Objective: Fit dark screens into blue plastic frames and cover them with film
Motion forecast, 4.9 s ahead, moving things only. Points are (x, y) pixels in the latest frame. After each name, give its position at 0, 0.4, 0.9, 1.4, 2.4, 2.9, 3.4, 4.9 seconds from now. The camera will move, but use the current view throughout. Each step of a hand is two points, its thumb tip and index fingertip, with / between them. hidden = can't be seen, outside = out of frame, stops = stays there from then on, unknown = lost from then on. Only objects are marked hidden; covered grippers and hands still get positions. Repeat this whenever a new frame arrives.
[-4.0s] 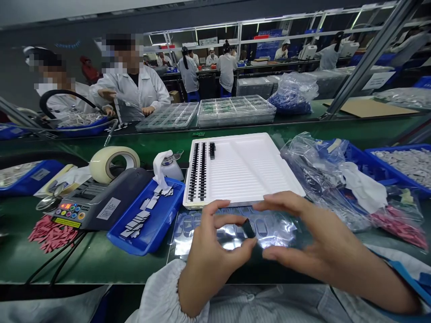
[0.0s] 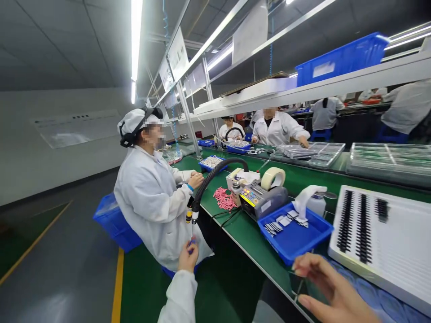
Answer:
dark rectangular screen: (296, 285) (227, 234) (186, 240) (185, 237) (197, 301) (205, 290) (213, 284) (235, 279)
blue plastic frame: (192, 242) (192, 241) hidden hidden (194, 300) (204, 290) (214, 285) (235, 280)
right hand: (288, 286)/(289, 270) (217, 236)/(219, 232) (182, 242)/(182, 235) (181, 240)/(182, 233) (209, 316)/(201, 280) (216, 292)/(207, 267) (217, 303)/(216, 257) (278, 224)/(278, 219)

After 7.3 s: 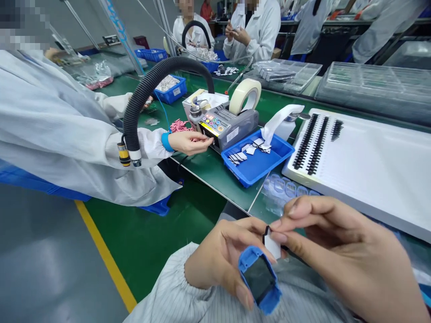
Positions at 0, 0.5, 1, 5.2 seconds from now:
dark rectangular screen: (259, 278) (321, 287) (418, 311) hidden
blue plastic frame: (259, 280) (317, 289) (400, 305) outside
small white-backed film piece: (272, 246) (336, 252) outside outside
left hand: outside/(275, 260) outside/(362, 274) outside outside
right hand: (276, 228)/(284, 219) (349, 239)/(372, 229) outside unknown

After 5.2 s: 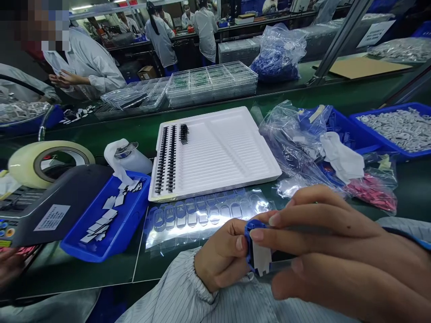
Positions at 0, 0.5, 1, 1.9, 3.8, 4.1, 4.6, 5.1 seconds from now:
dark rectangular screen: hidden hidden (224, 282) (207, 256) (209, 243) (205, 231) hidden hidden
blue plastic frame: (256, 242) (253, 239) (224, 283) (207, 257) (224, 287) (223, 268) (230, 213) (232, 207)
small white-backed film piece: (261, 255) (255, 242) (228, 269) (215, 246) (225, 226) (222, 221) (214, 212) (208, 207)
left hand: (245, 240)/(268, 233) (243, 233)/(262, 229) (242, 206)/(248, 213) (228, 191)/(230, 198) (213, 252)/(219, 200) (211, 229)/(216, 201) (121, 287)/(152, 217) (120, 279)/(156, 216)
right hand: (290, 278)/(278, 273) (283, 296)/(282, 303) (254, 240)/(247, 223) (216, 259)/(213, 247) (232, 243)/(230, 243) (235, 232)/(232, 233) (236, 207)/(231, 208) (235, 203)/(228, 199)

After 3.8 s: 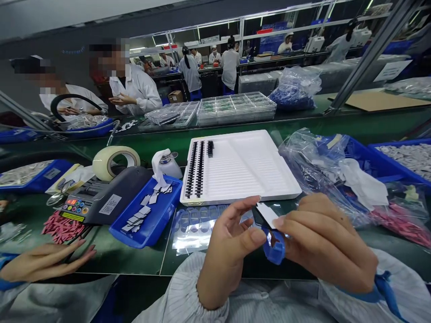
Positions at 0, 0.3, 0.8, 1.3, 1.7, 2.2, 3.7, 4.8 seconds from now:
dark rectangular screen: (261, 220) (256, 213) (217, 209) (206, 225) (224, 219) (235, 241) (215, 219) hidden
blue plastic frame: (274, 247) (271, 238) (254, 220) (256, 215) (261, 205) (250, 217) (257, 216) (241, 230)
small white-backed film piece: (267, 214) (263, 212) (252, 209) (245, 208) stops
left hand: (262, 228)/(257, 200) (257, 215)/(255, 200) (219, 229)/(223, 199) (215, 227)/(225, 199) (222, 235)/(232, 209) (232, 258)/(245, 227) (206, 221)/(224, 215) (209, 249)/(231, 251)
right hand: (269, 230)/(273, 225) (272, 223)/(273, 220) (259, 216)/(254, 217) (258, 212)/(250, 209) (265, 205)/(254, 194) (251, 211)/(255, 207) (258, 204)/(246, 206) (247, 224)/(233, 220)

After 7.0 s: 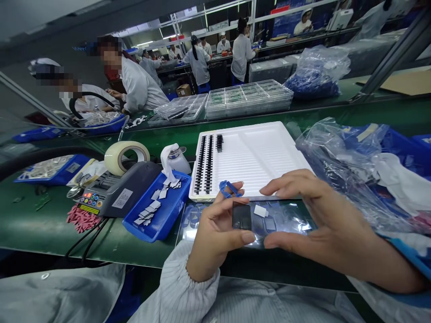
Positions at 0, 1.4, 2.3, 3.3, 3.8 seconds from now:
dark rectangular screen: (242, 217) (255, 226) (269, 220) (258, 233) (278, 199)
blue plastic frame: (230, 189) (228, 202) (232, 193) (265, 210) (237, 224)
left hand: (258, 238)/(250, 202) (263, 235)/(253, 207) (261, 228)/(256, 205) (251, 239)/(269, 220) (236, 239)/(245, 235)
right hand: (267, 240)/(275, 200) (260, 242)/(263, 218) (281, 238)/(269, 241) (273, 249)/(293, 218) (286, 213)/(315, 184)

